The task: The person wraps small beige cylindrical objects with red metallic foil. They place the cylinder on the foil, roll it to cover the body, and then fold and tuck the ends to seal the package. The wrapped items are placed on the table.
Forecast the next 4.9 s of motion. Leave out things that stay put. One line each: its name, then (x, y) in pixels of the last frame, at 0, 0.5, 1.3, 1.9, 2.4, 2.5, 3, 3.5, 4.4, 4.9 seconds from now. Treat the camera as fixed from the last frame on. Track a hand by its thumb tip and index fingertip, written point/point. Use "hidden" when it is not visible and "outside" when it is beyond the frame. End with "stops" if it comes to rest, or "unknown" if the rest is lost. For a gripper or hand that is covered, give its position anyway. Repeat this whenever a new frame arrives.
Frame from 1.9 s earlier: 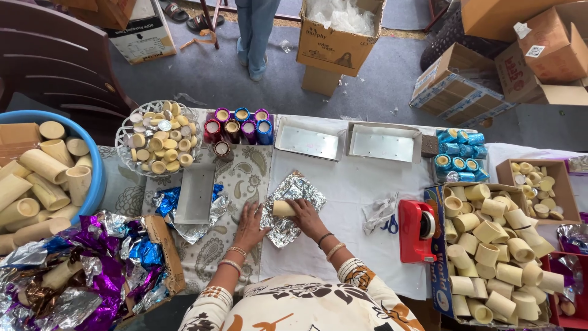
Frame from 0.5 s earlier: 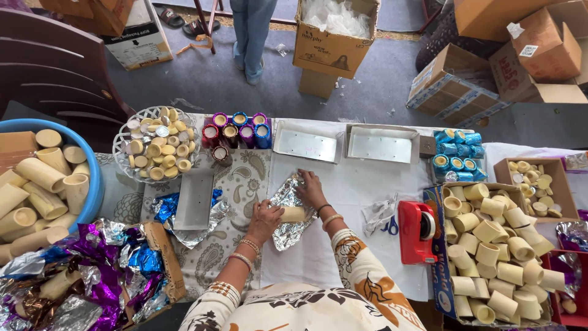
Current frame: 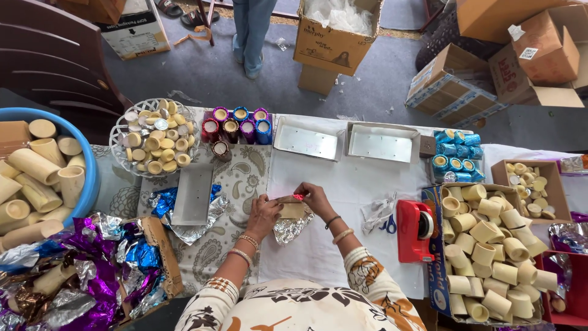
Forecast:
left hand: (279, 215)/(283, 206) (277, 216)/(279, 200) (276, 215)/(282, 213) (275, 215)/(282, 213) (280, 218)/(283, 211) (279, 217)/(283, 212) (283, 218)/(283, 217) (282, 213)/(283, 212) (279, 204)/(275, 198) (275, 203)/(276, 199)
right hand: (298, 196)/(298, 193) (297, 225)/(296, 221) (297, 233)/(295, 226) (325, 215)/(325, 210) (292, 240)/(286, 223) (293, 238)/(287, 225) (294, 232)/(288, 224) (296, 211)/(296, 208) (289, 208)/(295, 200) (293, 209)/(289, 204)

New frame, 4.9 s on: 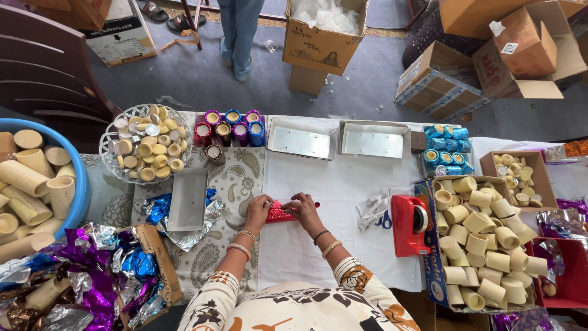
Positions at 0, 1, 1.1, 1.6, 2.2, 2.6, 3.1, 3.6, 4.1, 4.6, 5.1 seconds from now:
left hand: (270, 205)/(270, 200) (282, 226)/(285, 210) (281, 227)/(285, 210) (280, 226)/(283, 210) (281, 228)/(285, 211) (281, 228)/(285, 212) (282, 229)/(285, 211) (282, 229)/(284, 211) (281, 229)/(284, 211) (283, 230)/(280, 215) (277, 227)/(279, 210)
right hand: (287, 210)/(283, 205) (318, 205)/(312, 197) (311, 214)/(300, 205) (377, 223)/(379, 214) (294, 207)/(294, 206) (293, 210)/(293, 210) (291, 211)/(290, 206) (306, 204)/(300, 203) (287, 225)/(287, 212) (290, 227)/(295, 210) (402, 246)/(412, 243)

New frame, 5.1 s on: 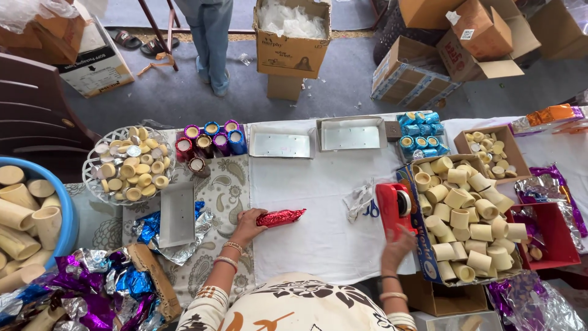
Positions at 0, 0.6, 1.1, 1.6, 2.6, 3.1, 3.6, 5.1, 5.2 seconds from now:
left hand: (267, 228)/(267, 212) (266, 231)/(266, 214) (267, 231)/(265, 215) (263, 234)/(263, 217) (265, 229)/(264, 211) (265, 229)/(264, 210) (267, 230)/(262, 209) (265, 205)/(263, 208) (265, 206)/(264, 208)
right hand: (389, 229)/(398, 224) (412, 236)/(415, 234) (409, 241)/(413, 240) (411, 245)/(412, 242) (404, 238)/(405, 239) (393, 244)/(393, 241) (293, 213)/(292, 210) (273, 209)/(271, 207) (272, 208)/(273, 205)

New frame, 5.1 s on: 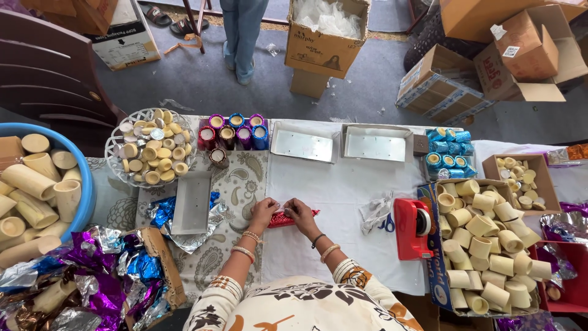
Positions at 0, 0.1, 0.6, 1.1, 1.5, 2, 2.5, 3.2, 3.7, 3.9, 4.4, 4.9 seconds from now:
red metallic foil wrapper with silver back: (282, 219) (282, 219) (282, 218) (282, 216) (283, 217) (283, 218) (285, 217) (283, 216) (293, 220) (299, 224) stops
left hand: (279, 204)/(276, 206) (279, 204)/(277, 205) (278, 203)/(278, 206) (279, 202)/(278, 205) (278, 202)/(277, 205) (279, 204)/(277, 207) (278, 205)/(277, 203) (252, 203)/(249, 202) (287, 218)/(286, 216) (286, 219)/(285, 217) (286, 216)/(286, 212) (288, 215)/(286, 211)
right hand: (287, 209)/(286, 207) (286, 208)/(288, 205) (281, 212)/(286, 205) (284, 211)/(285, 203) (284, 211)/(285, 204) (283, 210)/(284, 204) (284, 207)/(285, 205) (295, 207)/(296, 206) (306, 207)/(307, 208) (336, 215)/(336, 216) (415, 264)/(418, 265) (416, 266)/(426, 269)

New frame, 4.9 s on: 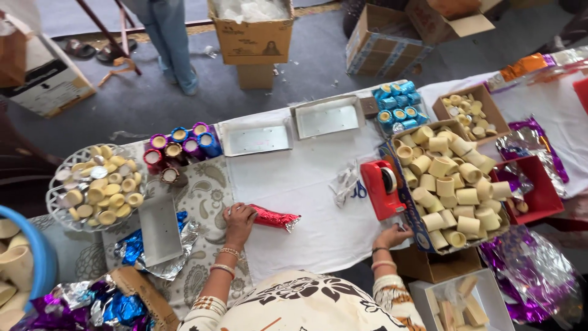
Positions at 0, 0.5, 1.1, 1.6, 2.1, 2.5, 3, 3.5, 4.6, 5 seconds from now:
left hand: (256, 214)/(254, 211) (255, 215)/(253, 212) (260, 223)/(255, 211) (256, 235)/(253, 217) (261, 228)/(253, 215) (253, 214)/(250, 215) (258, 215)/(255, 216) (255, 215)/(252, 212) (264, 238)/(257, 220) (265, 243)/(258, 222)
right hand: (393, 223)/(402, 223) (260, 212)/(260, 205) (272, 208)/(275, 207) (289, 214)/(291, 214) (269, 229)/(271, 224) (269, 230)/(270, 224) (270, 231)/(271, 225) (268, 237)/(269, 232) (271, 226)/(270, 222) (264, 218)/(261, 217)

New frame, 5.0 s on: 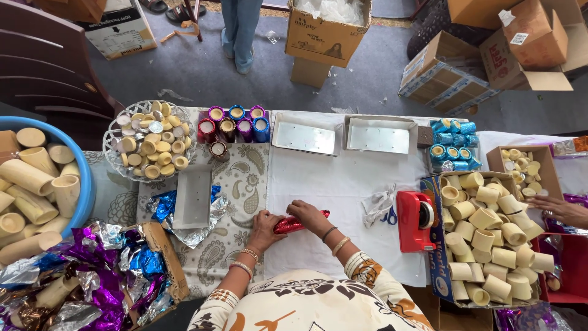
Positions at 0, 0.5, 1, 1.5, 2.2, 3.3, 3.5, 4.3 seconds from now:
right hand: (293, 215)/(290, 213) (294, 220)/(287, 218) (289, 217)/(286, 215) (293, 220)/(288, 218) (299, 220)/(293, 216) (296, 221)/(287, 216) (298, 221)/(288, 216) (293, 227)/(291, 217)

